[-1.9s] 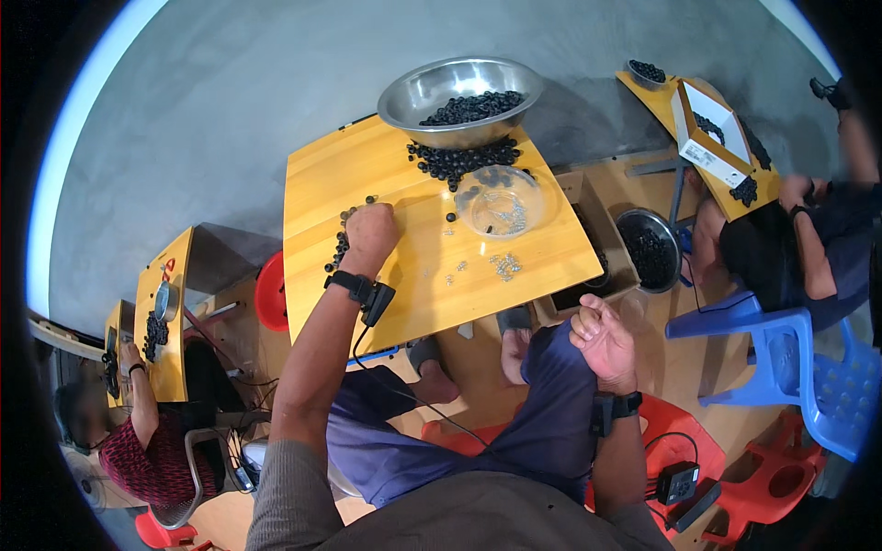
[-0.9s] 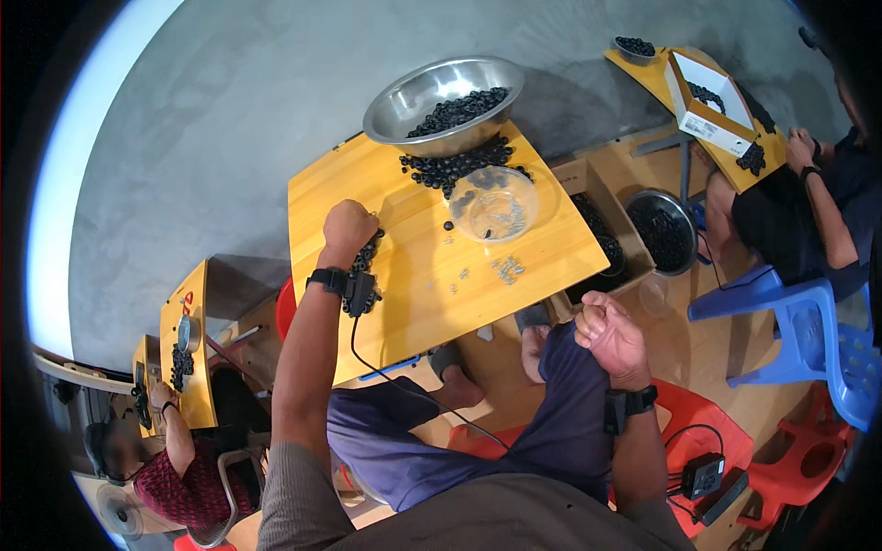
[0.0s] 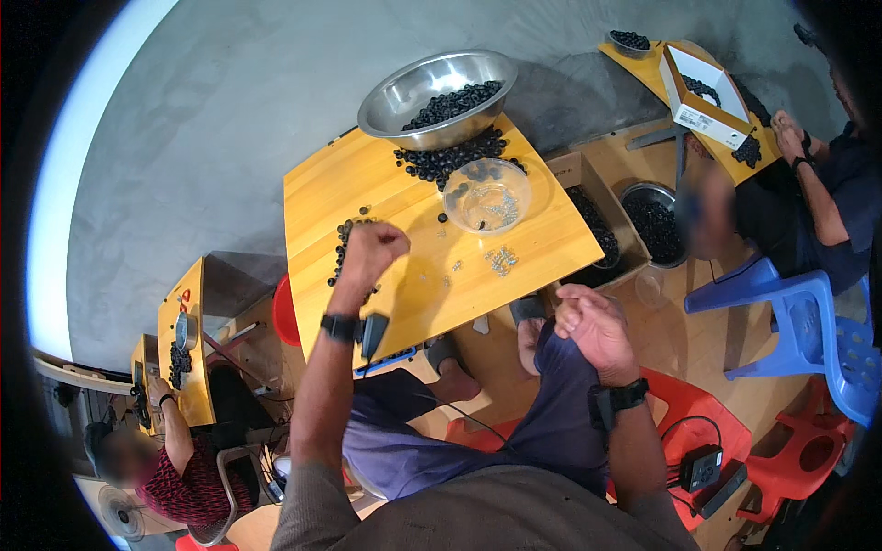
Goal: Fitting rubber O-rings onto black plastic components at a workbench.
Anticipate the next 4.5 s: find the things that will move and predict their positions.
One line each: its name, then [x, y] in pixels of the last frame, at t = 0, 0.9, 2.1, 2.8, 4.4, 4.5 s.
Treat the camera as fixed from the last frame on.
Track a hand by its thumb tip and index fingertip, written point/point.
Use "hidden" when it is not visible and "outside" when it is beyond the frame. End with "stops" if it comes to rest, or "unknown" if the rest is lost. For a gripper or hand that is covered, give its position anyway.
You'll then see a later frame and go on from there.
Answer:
black plastic cap: hidden hidden [483, 369] [531, 340] [583, 368] [583, 368]
left hand: [400, 246]/[396, 247] [412, 321]/[413, 318] [476, 382]/[474, 357] [415, 302]/[413, 297] [575, 381]/[582, 364] [581, 384]/[587, 365]
right hand: [583, 302]/[557, 296] [484, 342]/[472, 347] [495, 366]/[479, 371] [541, 340]/[521, 346] [585, 372]/[569, 375] [597, 375]/[572, 375]

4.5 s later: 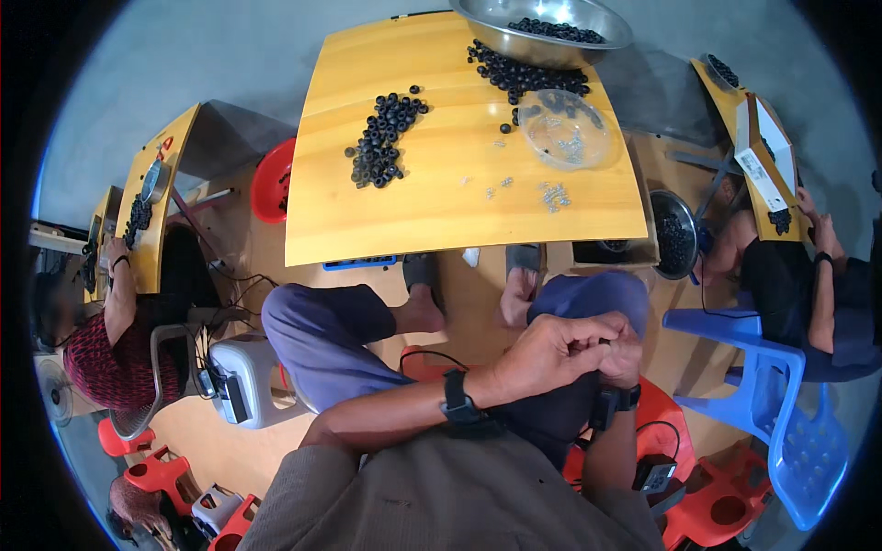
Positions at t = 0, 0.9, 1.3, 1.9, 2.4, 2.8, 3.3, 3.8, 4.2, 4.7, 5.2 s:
black plastic cap: [604, 340] [625, 346] [628, 337] [627, 330] [624, 326] [618, 322] [618, 322] [618, 321] [619, 323] [598, 308] [547, 317]
small black plastic insert: hidden hidden hidden hidden hidden [407, 182] [407, 182] [407, 182] [413, 181] [456, 235] [516, 312]
left hand: [601, 355]/[612, 338] [618, 358]/[631, 333] [548, 305]/[552, 289] [380, 194]/[379, 183] [403, 198]/[405, 188] [390, 191]/[391, 181] [397, 193]/[399, 176] [399, 194]/[392, 180] [407, 197]/[403, 182] [450, 227]/[452, 218] [505, 323]/[513, 298]
right hand: [613, 351]/[584, 343] [633, 351]/[612, 355] [635, 338]/[616, 344] [635, 334]/[617, 338] [632, 330]/[613, 337] [629, 326]/[609, 335] [629, 325]/[608, 334] [627, 324]/[607, 332] [628, 327]/[606, 330] [610, 313]/[585, 315] [555, 324]/[536, 311]

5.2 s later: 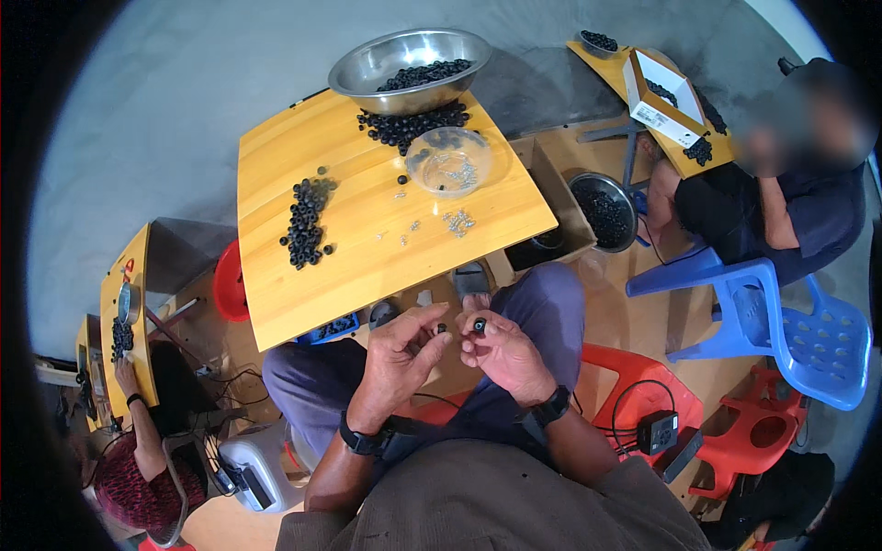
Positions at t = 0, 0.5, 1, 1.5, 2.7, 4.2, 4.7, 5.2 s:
black plastic cap: [480, 325] [465, 348] [470, 353] [446, 353] [427, 363] hidden hidden [448, 362]
small black plastic insert: [441, 328] [433, 340] [425, 352] [417, 364] [417, 367] hidden hidden hidden
left hand: [443, 341]/[442, 318] [445, 363]/[446, 349] [451, 375]/[452, 361] [426, 371]/[424, 357] [420, 373]/[419, 360] [441, 355]/[439, 365] [453, 360]/[448, 369] [464, 357]/[461, 357]
right hand: [489, 328]/[468, 323] [476, 349]/[455, 348] [479, 354]/[461, 357] [456, 351]/[435, 355] [437, 360]/[413, 361] [440, 368]/[433, 378] [448, 376]/[451, 389] [451, 371]/[451, 383]

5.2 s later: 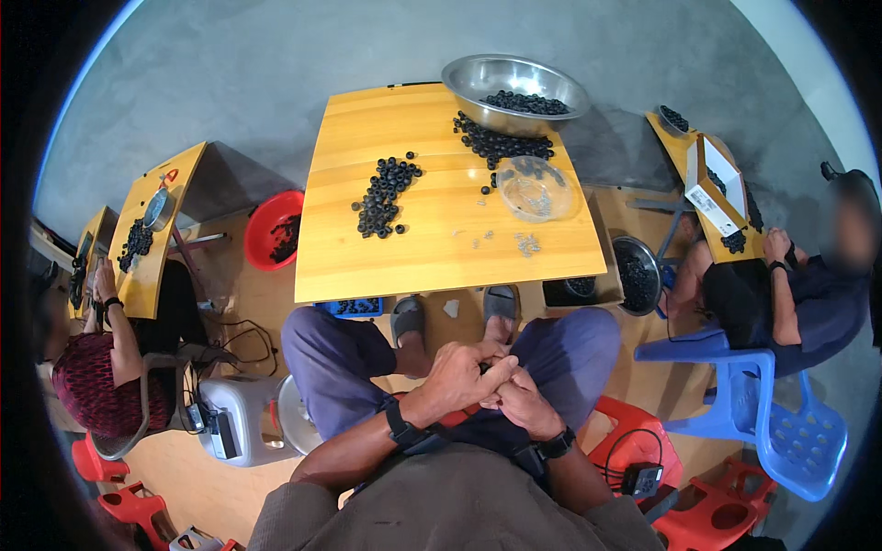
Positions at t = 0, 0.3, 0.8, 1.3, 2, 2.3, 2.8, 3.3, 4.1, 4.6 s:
black plastic cap: [485, 366] [486, 362] [487, 354] [458, 371] [623, 280] hidden hidden hidden hidden hidden
left hand: [504, 364]/[497, 365] [500, 357]/[492, 363] [487, 368]/[485, 348] [459, 383]/[454, 370] [459, 378]/[458, 373] [426, 329]/[423, 329] [391, 252]/[387, 229] [406, 271]/[398, 244] [451, 222]/[451, 209] [464, 209]/[462, 207]
right hand: [485, 375]/[482, 386] [481, 374]/[479, 383] [494, 349]/[487, 361] [467, 369]/[467, 381] [627, 284]/[618, 279] [632, 280]/[624, 275] [623, 313]/[608, 292] [617, 308]/[601, 290] stops

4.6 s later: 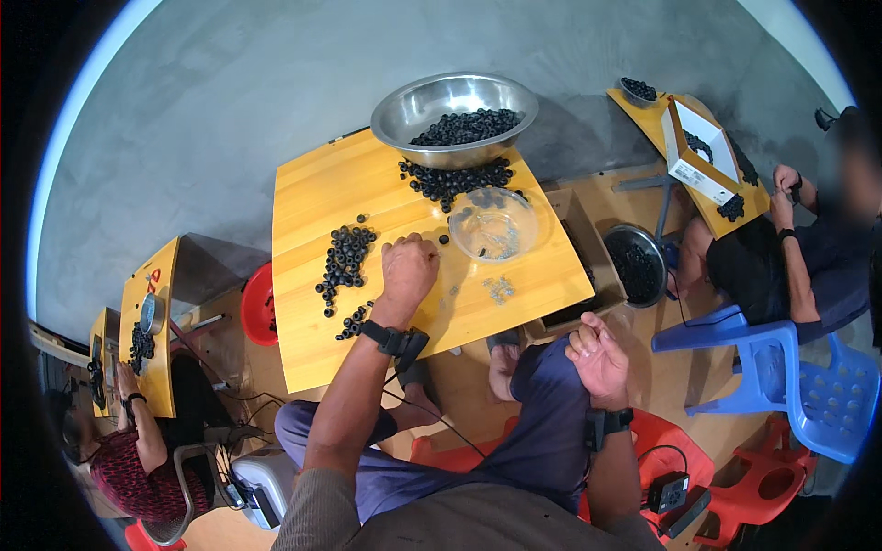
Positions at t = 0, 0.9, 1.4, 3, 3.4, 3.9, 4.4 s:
black plastic cap: hidden hidden hidden hidden [419, 299] [432, 324] [432, 376]
left hand: [430, 259]/[428, 257] [409, 299]/[410, 298] [412, 303]/[412, 298] [366, 349]/[367, 348] [368, 343]/[369, 340] [383, 360]/[386, 353] [422, 391]/[422, 378]
right hand: [605, 334]/[582, 319] [604, 332]/[580, 317] [605, 332]/[581, 317] [416, 286]/[409, 274] [420, 306]/[420, 297] [437, 323]/[428, 331] [446, 368]/[438, 373]

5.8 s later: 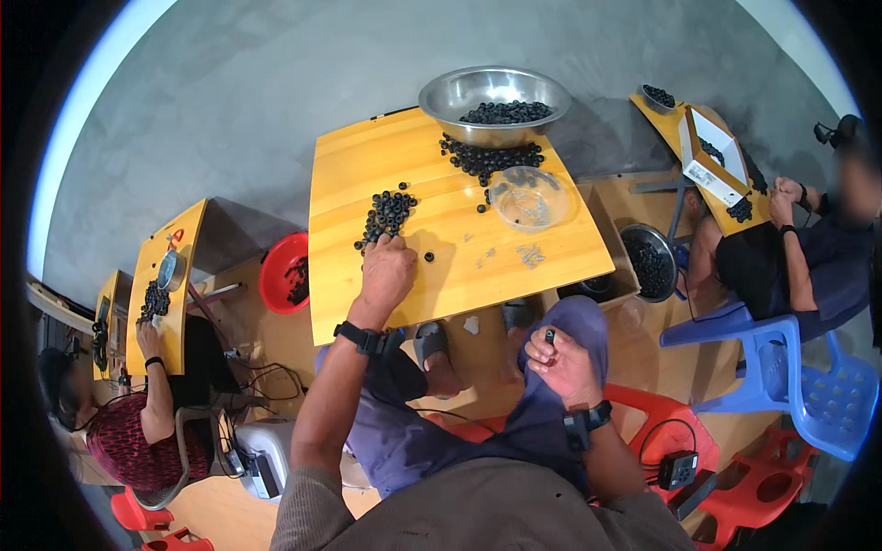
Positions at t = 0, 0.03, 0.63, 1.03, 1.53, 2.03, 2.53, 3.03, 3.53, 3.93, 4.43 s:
black plastic cap: [550, 335] [549, 335] [544, 331] [545, 335] [552, 338] [521, 370] [501, 375] [505, 374] [503, 378] [505, 379] [500, 386]
left hand: [407, 264]/[407, 261] [407, 264]/[408, 261] outside outside [184, 360]/[200, 365] [477, 386]/[488, 371] [484, 382]/[495, 369] [488, 386]/[492, 375] [495, 387]/[497, 372] [499, 388]/[501, 376] [502, 394]/[502, 382]
right hand: [558, 338]/[552, 348] [559, 339]/[552, 349] [555, 332]/[545, 350] [553, 335]/[542, 340] [561, 335]/[548, 350] [531, 375]/[512, 369] [511, 377]/[492, 371] [516, 377]/[496, 375] [514, 381]/[492, 376] [513, 380]/[492, 377] [507, 385]/[490, 385]

